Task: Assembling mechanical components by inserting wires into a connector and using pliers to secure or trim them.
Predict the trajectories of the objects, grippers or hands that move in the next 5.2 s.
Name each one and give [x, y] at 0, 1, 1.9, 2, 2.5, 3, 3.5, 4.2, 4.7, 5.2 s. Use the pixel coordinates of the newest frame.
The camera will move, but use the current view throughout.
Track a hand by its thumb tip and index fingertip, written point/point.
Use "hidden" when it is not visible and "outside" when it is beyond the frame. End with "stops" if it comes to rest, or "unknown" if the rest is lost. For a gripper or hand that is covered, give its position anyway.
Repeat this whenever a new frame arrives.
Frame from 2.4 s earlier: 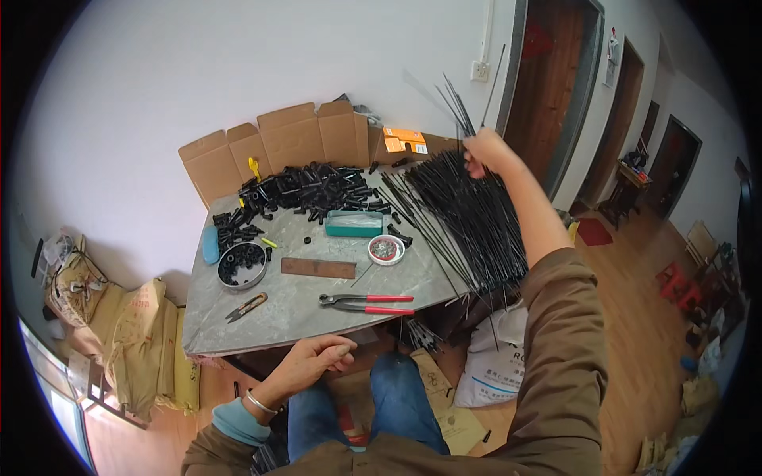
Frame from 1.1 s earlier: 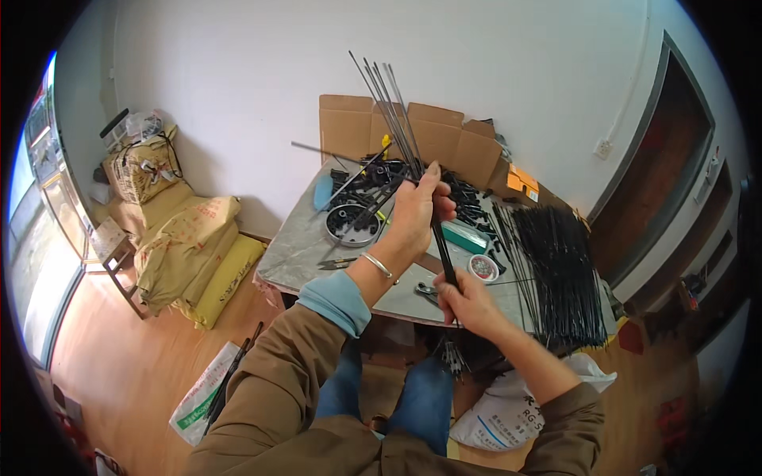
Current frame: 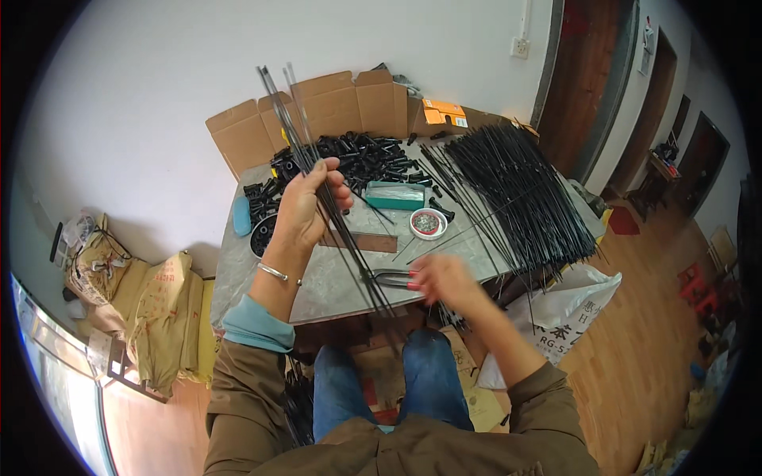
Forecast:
bundle of black umbrella ribs: [327, 202] [350, 196] [337, 211] [340, 214] [366, 237] [370, 257] [370, 281] [377, 287] [364, 278] [374, 278]
red-handled pliers: [402, 280] [402, 280] [433, 267] [432, 264] stops
left hand: [317, 159]/[334, 160] [359, 182]/[372, 181] [348, 206]/[363, 204] [351, 209]/[367, 207] [368, 294]/[385, 286] [388, 290]/[397, 285] [384, 319]/[382, 264] [386, 322]/[384, 265] [372, 258]/[386, 240] [377, 249]/[389, 243]
right hand: [429, 256]/[415, 268] [443, 147]/[436, 156] [438, 272]/[439, 251] [433, 263]/[434, 239] [361, 227]/[353, 205] [360, 212]/[348, 214] [353, 263]/[346, 264] [363, 272]/[357, 275] [364, 271]/[357, 258] [353, 250]/[353, 223]

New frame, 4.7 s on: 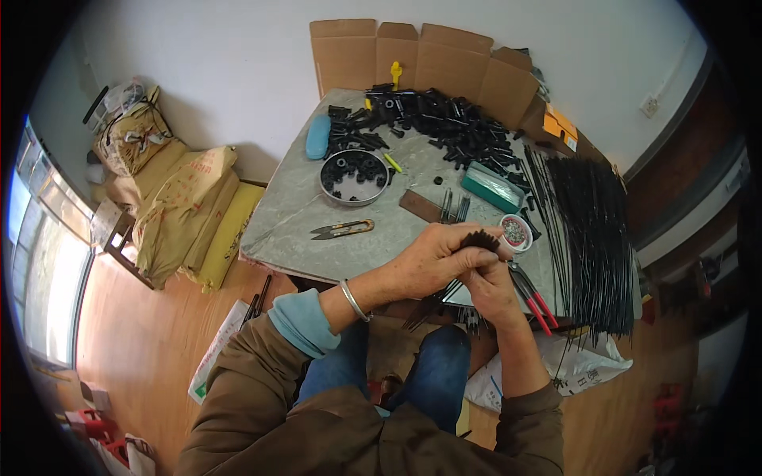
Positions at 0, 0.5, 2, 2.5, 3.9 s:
thin silver wire: hidden hidden hidden [520, 157] [512, 243]
left hand: [485, 262]/[503, 246] [494, 254]/[506, 251] stops
right hand: [458, 264]/[454, 245] [435, 224]/[446, 195] [489, 182]/[489, 177] [517, 159]/[517, 160] [528, 238]/[526, 232]

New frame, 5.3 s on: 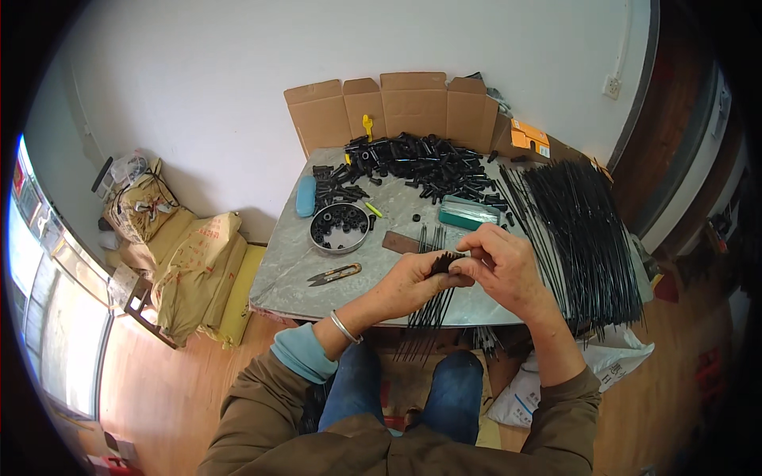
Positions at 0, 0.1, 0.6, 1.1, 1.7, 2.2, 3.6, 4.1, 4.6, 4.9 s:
bundle of black umbrella ribs: [433, 300] [434, 299] [431, 300] [431, 301] [425, 298] [425, 299] [437, 311] [435, 311] [427, 316] [426, 313]
thin silver wire: [460, 253] [460, 253] hidden hidden hidden hidden [493, 273] [496, 250] hidden hidden
left hand: [458, 277]/[467, 269] [456, 279]/[464, 267] [453, 289]/[455, 272] [454, 292]/[458, 274] [447, 286]/[447, 270] [452, 284]/[455, 276] [439, 337]/[448, 293] [441, 335]/[441, 281] [433, 344]/[434, 290] [432, 344]/[435, 292]
right hand: [461, 261]/[468, 251] [458, 265]/[466, 252] [449, 264]/[452, 252] [451, 262]/[450, 249] [446, 255]/[444, 245] [437, 258]/[438, 246] [448, 201]/[451, 196] [451, 208]/[452, 205] [477, 210]/[481, 209] [451, 203]/[451, 203]

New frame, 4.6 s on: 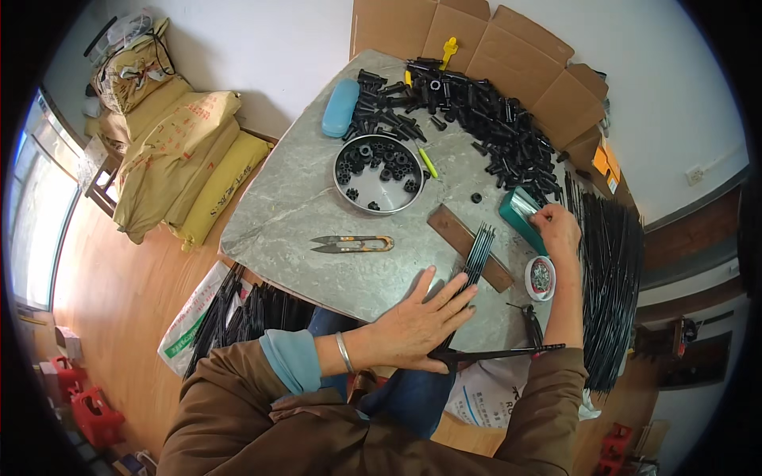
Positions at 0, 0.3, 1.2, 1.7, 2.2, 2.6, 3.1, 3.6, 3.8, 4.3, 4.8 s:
bundle of black umbrella ribs: [450, 333] [451, 330] [453, 334] [454, 336] hidden hidden hidden hidden [451, 338] [448, 349] hidden
thin silver wire: hidden hidden [558, 356] [555, 320] hidden hidden hidden hidden [558, 324] [549, 327] hidden
thin silver wire: hidden [519, 200] [499, 233] [499, 244] [501, 241] [498, 238] [495, 232] [494, 232] [505, 245] [497, 248] [494, 246]
right hand: [538, 218]/[542, 218] [524, 203]/[523, 202] [514, 236]/[512, 233] [510, 252]/[508, 244] [511, 247]/[511, 244] [508, 243]/[507, 240] [505, 236]/[501, 233] [507, 237]/[507, 231] [517, 247]/[516, 243] [511, 252]/[509, 248] [506, 253]/[502, 247]

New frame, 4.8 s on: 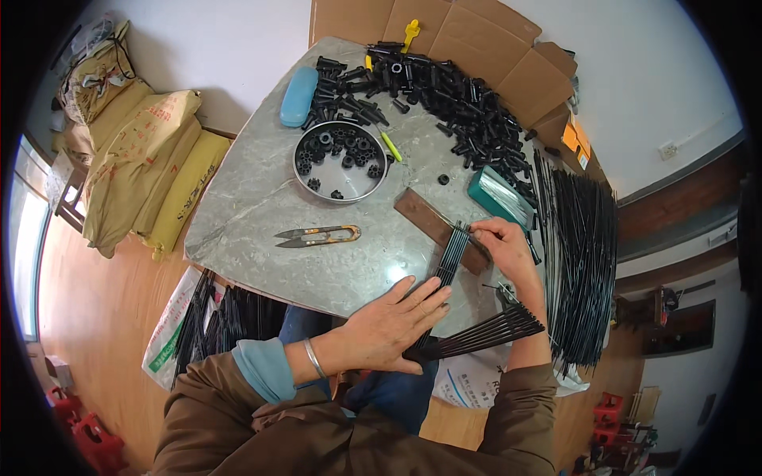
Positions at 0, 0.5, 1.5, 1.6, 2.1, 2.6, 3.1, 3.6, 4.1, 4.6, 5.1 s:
bundle of black umbrella ribs: hidden hidden hidden hidden [428, 339] [429, 338] [429, 338] [432, 335] [435, 332] [438, 329] [341, 295]
right hand: [477, 233]/[473, 228] [478, 231]/[476, 231] [477, 227]/[473, 224] [477, 227]/[473, 224] [479, 226]/[474, 223] [479, 225]/[473, 222] [480, 226]/[473, 224] [476, 223]/[470, 220] [484, 222]/[478, 210] [451, 278]/[440, 256] [393, 388]/[381, 381]

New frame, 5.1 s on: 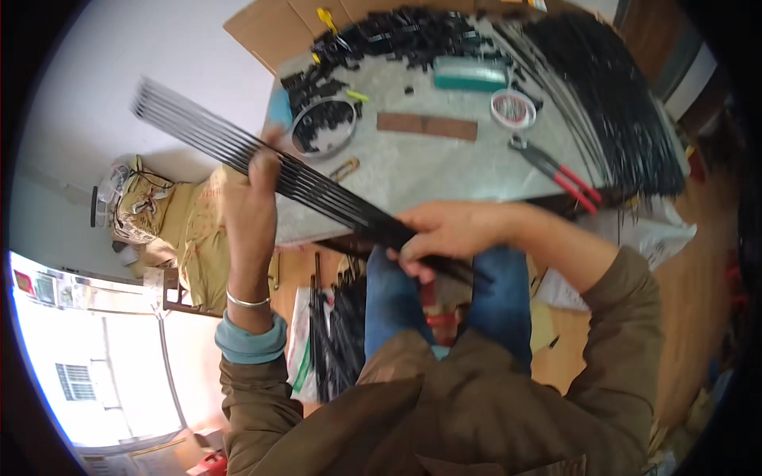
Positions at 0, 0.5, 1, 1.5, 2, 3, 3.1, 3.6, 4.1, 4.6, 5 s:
bundle of black umbrella ribs: [316, 193] [401, 357] [456, 196] [442, 262] [464, 288] [464, 307] [463, 306] [465, 301] [482, 281] [488, 277] [484, 282]
thin silver wire: hidden hidden hidden [439, 239] [466, 243] [461, 245] [472, 249] [470, 246] [492, 236] stops
left hand: [285, 179]/[295, 176] [441, 332]/[444, 338] [460, 231]/[465, 238] [447, 256]/[457, 257] [470, 251]/[480, 252] [453, 253]/[470, 245] [453, 259]/[467, 254] [430, 177]/[436, 174] [387, 49]/[382, 48] [383, 60]/[374, 56] [413, 72]/[403, 66]
right hand: [411, 262]/[402, 262] [437, 328]/[429, 320] [432, 290]/[425, 277] [444, 354]/[440, 347] [559, 308]/[480, 274] [495, 252]/[491, 245] [498, 269]/[490, 255] [459, 277]/[447, 271] [477, 257]/[467, 255] stops

